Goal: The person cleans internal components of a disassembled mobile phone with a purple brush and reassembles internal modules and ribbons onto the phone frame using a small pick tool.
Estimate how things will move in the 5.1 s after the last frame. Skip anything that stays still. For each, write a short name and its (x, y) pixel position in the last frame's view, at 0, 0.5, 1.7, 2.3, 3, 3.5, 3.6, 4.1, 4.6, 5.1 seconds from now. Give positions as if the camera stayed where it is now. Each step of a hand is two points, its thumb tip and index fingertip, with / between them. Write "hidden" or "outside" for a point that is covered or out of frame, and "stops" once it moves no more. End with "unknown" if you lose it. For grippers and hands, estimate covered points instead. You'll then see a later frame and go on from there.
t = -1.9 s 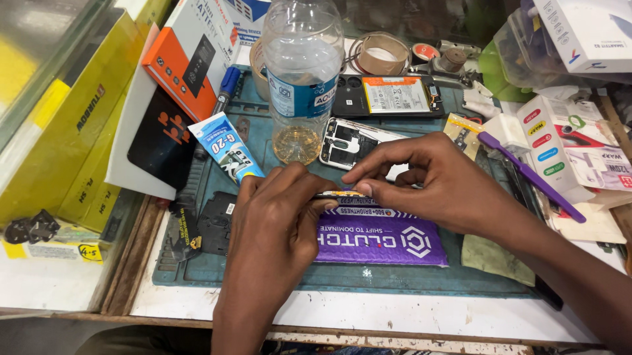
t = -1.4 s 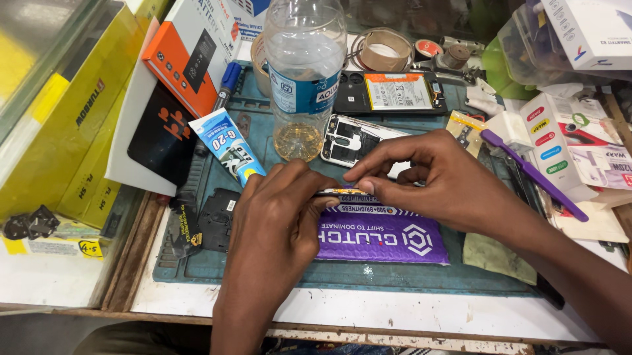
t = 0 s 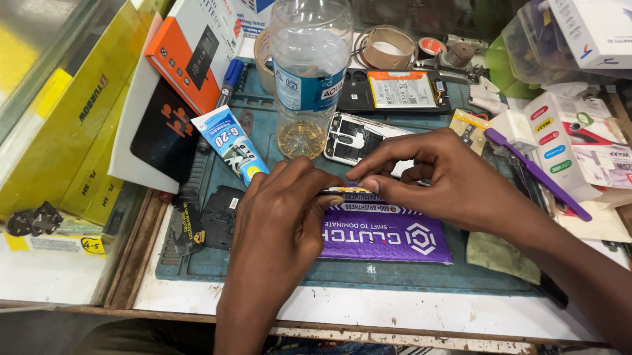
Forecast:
open phone chassis with black battery: (345, 191) (346, 192) (381, 216) (378, 220) (374, 228) (381, 228) stops
small black speaker module: hidden hidden (438, 152) (438, 152) (438, 152) (438, 152) (438, 152) (435, 152) (445, 147) (456, 150)
left hand: (321, 203)/(336, 184) (317, 205)/(335, 186) (320, 245)/(344, 216) (304, 275)/(336, 231) (328, 261)/(324, 225) (304, 263)/(308, 249) (303, 264)/(308, 249) (319, 265)/(314, 254) (403, 232)/(406, 205) (438, 138)/(432, 111)
right hand: (371, 188)/(352, 180) (370, 187)/(352, 178) (392, 251)/(392, 199) (409, 262)/(417, 199) (422, 276)/(423, 216) (439, 170)/(441, 126) (433, 177)/(434, 131) (433, 178)/(430, 136) (437, 166)/(433, 136) (444, 164)/(443, 142)

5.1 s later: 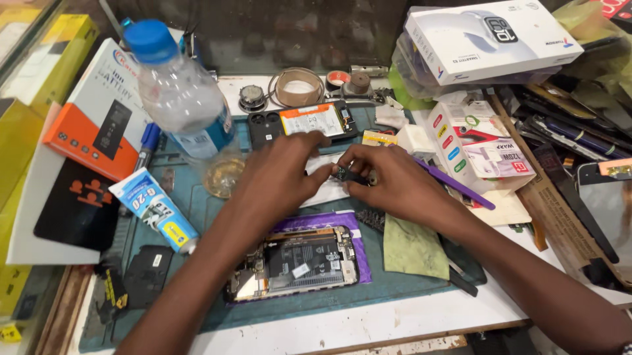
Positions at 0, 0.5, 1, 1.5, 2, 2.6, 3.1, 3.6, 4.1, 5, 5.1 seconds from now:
small black speaker module: (350, 176) (348, 163) (337, 158) (332, 168) (329, 168) (352, 162) (389, 281) (374, 270) hidden hidden hidden
left hand: (331, 168)/(323, 144) (313, 182)/(315, 178) (280, 167)/(286, 158) (326, 179)/(319, 176) (305, 175)/(320, 163) (320, 157)/(314, 168) (291, 177)/(288, 174) (300, 172)/(293, 171) (296, 226)/(292, 225) (304, 220)/(298, 223) (301, 223)/(295, 225)
right hand: (347, 188)/(344, 168) (351, 176)/(345, 162) (345, 164)/(343, 152) (337, 175)/(331, 164) (342, 172)/(339, 163) (357, 145)/(345, 134) (391, 272)/(373, 254) (372, 264)/(368, 235) (360, 261)/(357, 239) (357, 263)/(353, 248) (357, 263)/(353, 248)

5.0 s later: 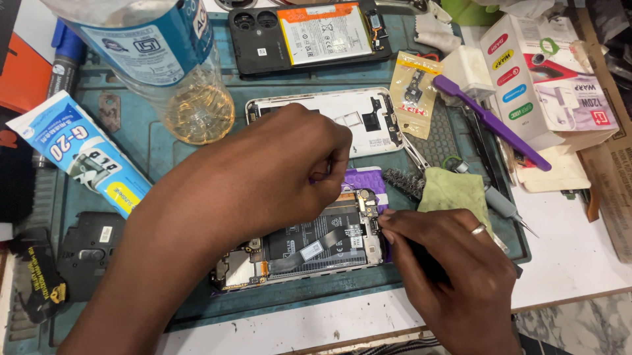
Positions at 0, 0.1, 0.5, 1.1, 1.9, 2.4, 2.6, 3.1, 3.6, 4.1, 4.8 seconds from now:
left hand: (332, 174)/(321, 177) (327, 178)/(316, 180) (319, 175)/(308, 181) (333, 172)/(320, 175) (330, 171)/(321, 168) (330, 178)/(320, 173) (326, 180)/(318, 174) (334, 180)/(322, 171) (330, 180)/(319, 174) (332, 182)/(322, 170) (322, 196)/(323, 181)
right hand: (393, 235)/(394, 218) (393, 235)/(394, 218) (395, 235)/(391, 216) (394, 238)/(387, 218) (413, 250)/(377, 215) (417, 255)/(382, 217) (418, 261)/(382, 218) (418, 260)/(380, 221) (416, 262)/(382, 219) (412, 254)/(376, 213) (414, 257)/(384, 219)

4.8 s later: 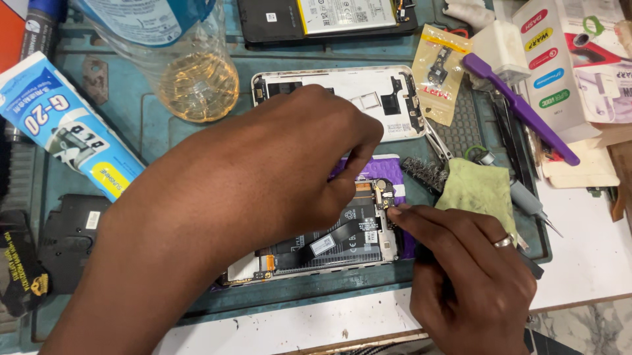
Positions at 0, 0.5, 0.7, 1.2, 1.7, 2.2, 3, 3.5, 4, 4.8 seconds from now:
small charging circuit board: (386, 202) (386, 202) (386, 202) (386, 202) (386, 202) (386, 202) (386, 202) (386, 202) (386, 202) (390, 189)
left hand: (339, 183)/(340, 166) (337, 178)/(339, 166) (347, 176)/(346, 162) (327, 166)/(326, 170) (320, 166)/(333, 169) (376, 186)/(427, 165) (374, 175)/(390, 168) (375, 212)/(394, 188) (368, 226)/(398, 189) (369, 204)/(400, 140)
right hand: (431, 253)/(403, 212) (426, 254)/(398, 208) (426, 255)/(395, 208) (426, 255)/(387, 209) (428, 251)/(400, 209) (412, 198)/(413, 178) (389, 240)/(393, 177) (396, 237)/(405, 182) (406, 231)/(416, 187) (411, 221)/(417, 202)

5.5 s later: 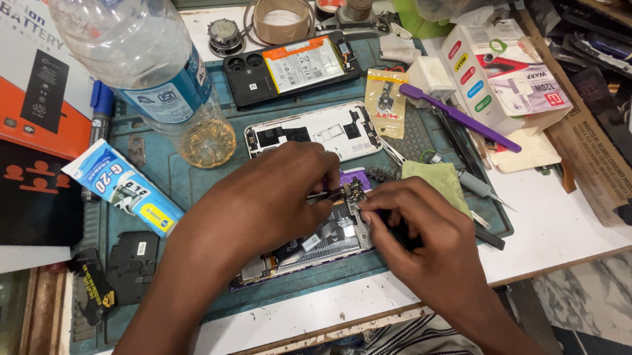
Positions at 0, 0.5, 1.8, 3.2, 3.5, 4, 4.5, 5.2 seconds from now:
small charging circuit board: (357, 197) (345, 191) (349, 193) (361, 202) (355, 204) stops
left hand: (324, 212)/(323, 186) (330, 196)/(345, 174) (334, 189)/(339, 180) (322, 193)/(355, 170) (323, 184)/(345, 164) (324, 198)/(337, 181) (318, 189)/(323, 188) (324, 185)/(319, 183)
right hand: (370, 218)/(373, 203) (362, 217)/(360, 201) (341, 188)/(356, 164) (375, 220)/(374, 184) (371, 225)/(367, 194) (366, 228)/(361, 202) (378, 236)/(362, 206) (380, 240)/(360, 210)

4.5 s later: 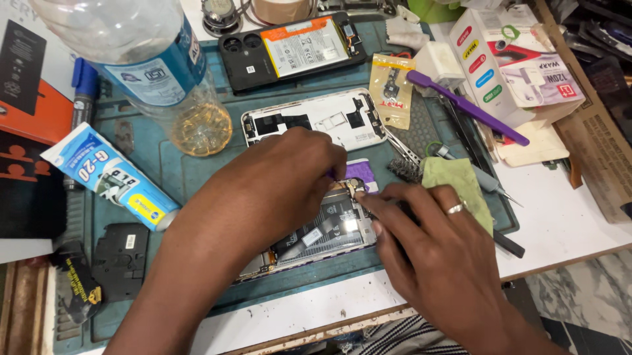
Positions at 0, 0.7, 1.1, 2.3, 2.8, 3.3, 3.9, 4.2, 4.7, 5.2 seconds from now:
left hand: (321, 181)/(326, 180) (327, 177)/(322, 175) (331, 174)/(323, 174) (336, 194)/(329, 182) (326, 187)/(334, 177) (324, 188)/(331, 182) (346, 196)/(326, 194) (351, 188)/(332, 184) (348, 208)/(332, 187) (350, 216)/(333, 196)
right hand: (383, 232)/(367, 200) (385, 236)/(365, 204) (378, 237)/(366, 204) (367, 226)/(358, 174) (372, 221)/(362, 182) (374, 217)/(371, 201) (381, 226)/(366, 201) (393, 236)/(368, 207) (399, 214)/(381, 198) (395, 156)/(409, 148)

